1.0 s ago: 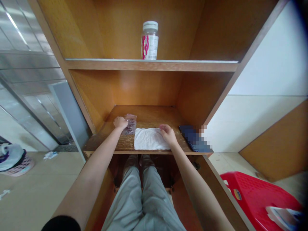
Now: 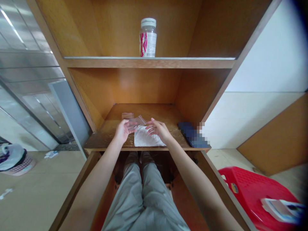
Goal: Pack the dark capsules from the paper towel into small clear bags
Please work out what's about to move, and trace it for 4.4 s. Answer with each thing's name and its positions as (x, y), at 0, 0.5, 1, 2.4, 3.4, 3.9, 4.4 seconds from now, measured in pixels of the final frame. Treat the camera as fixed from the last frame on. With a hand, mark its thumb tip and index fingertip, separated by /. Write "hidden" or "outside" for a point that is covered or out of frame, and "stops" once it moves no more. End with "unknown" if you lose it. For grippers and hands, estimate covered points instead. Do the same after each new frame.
small clear zip bag: (136, 123) (135, 131) (135, 134) (135, 132) (132, 127) (133, 129) (131, 126)
left hand: (129, 121)/(131, 122) (133, 131)/(131, 126) (136, 131)/(136, 132) (135, 133)/(135, 133) (134, 134)/(132, 122) (133, 132)/(132, 124) (131, 130)/(130, 123)
right hand: (153, 120)/(148, 124) (141, 130)/(142, 131) (139, 133)/(138, 134) (143, 132)/(137, 131) (139, 125)/(138, 125) (142, 126)/(139, 124) (148, 118)/(142, 118)

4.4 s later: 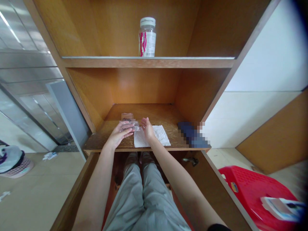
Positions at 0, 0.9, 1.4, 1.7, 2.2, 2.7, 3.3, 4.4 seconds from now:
small clear zip bag: (131, 126) (133, 126) (134, 122) (137, 121) (138, 131) (134, 132) stops
left hand: (131, 130)/(130, 124) (136, 131)/(135, 122) (136, 129)/(133, 116) (132, 125)/(129, 118) (133, 127)/(134, 125) (134, 129)/(134, 127) stops
right hand: (148, 118)/(142, 118) (148, 120)/(141, 121) (144, 123)/(143, 124) (147, 121)/(147, 122) (144, 122)/(143, 123) (140, 127)/(139, 130) (140, 126)/(138, 127) (139, 127)/(136, 128)

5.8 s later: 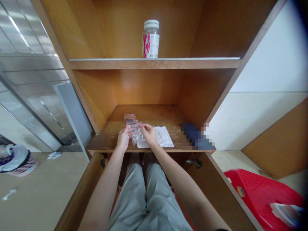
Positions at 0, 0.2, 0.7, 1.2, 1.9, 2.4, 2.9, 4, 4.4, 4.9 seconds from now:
small clear zip bag: (135, 132) (145, 124) (160, 117) (167, 122) hidden hidden hidden (168, 123) stops
small clear zip bag: hidden hidden hidden (131, 124) (131, 124) (131, 122) (131, 107) (135, 126) (135, 127) (134, 128)
left hand: (129, 125)/(134, 126) (136, 129)/(138, 130) (138, 133)/(139, 132) (138, 133)/(140, 132) (124, 119)/(125, 116) (130, 121)/(131, 120) (125, 109)/(124, 109) (129, 128)/(127, 124) (130, 128)/(130, 126) (134, 131)/(135, 132)
right hand: (141, 126)/(140, 127) (151, 121)/(150, 120) (162, 116)/(163, 113) (170, 122)/(169, 120) (163, 124)/(160, 122) (165, 123)/(161, 121) (166, 122)/(163, 121) (147, 125)/(145, 127) (145, 127)/(143, 129) (137, 130)/(136, 133)

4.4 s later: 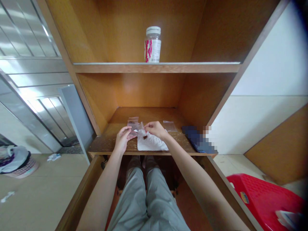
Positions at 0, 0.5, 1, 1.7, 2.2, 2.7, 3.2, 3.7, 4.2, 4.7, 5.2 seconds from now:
small clear zip bag: (136, 130) (135, 130) (135, 130) (135, 128) (135, 127) (135, 129) (137, 133) (138, 130) (139, 126) (140, 126) (136, 139)
dark capsules: hidden hidden hidden hidden (131, 131) (132, 131) (141, 135) (145, 135) (145, 135) (145, 135) hidden
left hand: (132, 130)/(132, 128) (136, 133)/(136, 134) (135, 133)/(135, 134) (132, 130)/(131, 133) (137, 136)/(136, 125) (132, 133)/(132, 125) (135, 136)/(135, 129) (136, 132)/(136, 125) (137, 132)/(134, 125) (137, 133)/(136, 129) (138, 134)/(138, 133)
right hand: (146, 129)/(144, 131) (138, 133)/(138, 135) (142, 127)/(143, 128) (141, 126)/(140, 127) (141, 123)/(141, 126) (148, 121)/(146, 121) (152, 124)/(146, 124) (151, 124)/(146, 125) (150, 126)/(149, 127) (151, 126)/(149, 126) (144, 130)/(143, 132)

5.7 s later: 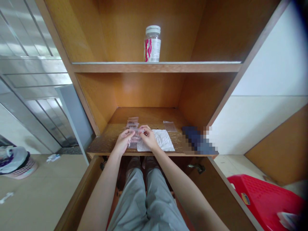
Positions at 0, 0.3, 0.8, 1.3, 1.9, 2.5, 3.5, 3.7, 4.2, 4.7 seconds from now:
small clear zip bag: (134, 137) (134, 137) (135, 138) (136, 138) (136, 141) (136, 144) (136, 138) (136, 138) (144, 123) (159, 117)
left hand: (136, 133)/(135, 132) (135, 132)/(135, 132) (133, 131)/(133, 132) (132, 131)/(133, 131) (135, 134)/(135, 134) (136, 135)/(136, 135) (133, 132)/(134, 132) (132, 131)/(133, 130) (138, 136)/(139, 135) (139, 141)/(142, 137)
right hand: (140, 133)/(138, 134) (140, 132)/(139, 133) (142, 131)/(140, 133) (143, 130)/(142, 133) (139, 133)/(138, 134) (137, 135)/(138, 136) (143, 130)/(143, 130) (142, 131)/(140, 135) (151, 125)/(150, 124) (163, 119)/(163, 117)

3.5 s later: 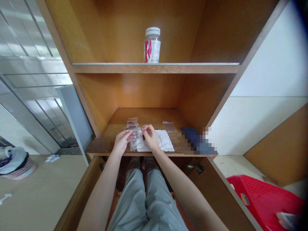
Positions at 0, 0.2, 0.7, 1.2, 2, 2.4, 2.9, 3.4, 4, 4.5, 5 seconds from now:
small clear zip bag: (136, 139) (136, 138) (143, 124) (159, 117) (167, 126) (170, 126) stops
small clear zip bag: hidden hidden (131, 126) (131, 126) (131, 126) (131, 126) (131, 126) (131, 126) (132, 125) (132, 124) (136, 113)
left hand: (133, 132)/(133, 132) (132, 131)/(133, 131) (137, 136)/(139, 135) (138, 141)/(141, 137) (139, 143)/(141, 138) (139, 143)/(142, 138) (139, 141)/(141, 138) (128, 122)/(128, 120) (134, 121)/(127, 122) (132, 120)/(127, 122) (133, 114)/(131, 113)
right hand: (143, 130)/(143, 131) (142, 131)/(140, 136) (151, 125)/(150, 124) (162, 120)/(163, 117) (165, 124)/(163, 121) (155, 129)/(153, 127) (153, 129)/(150, 126) (153, 130)/(150, 129) stops

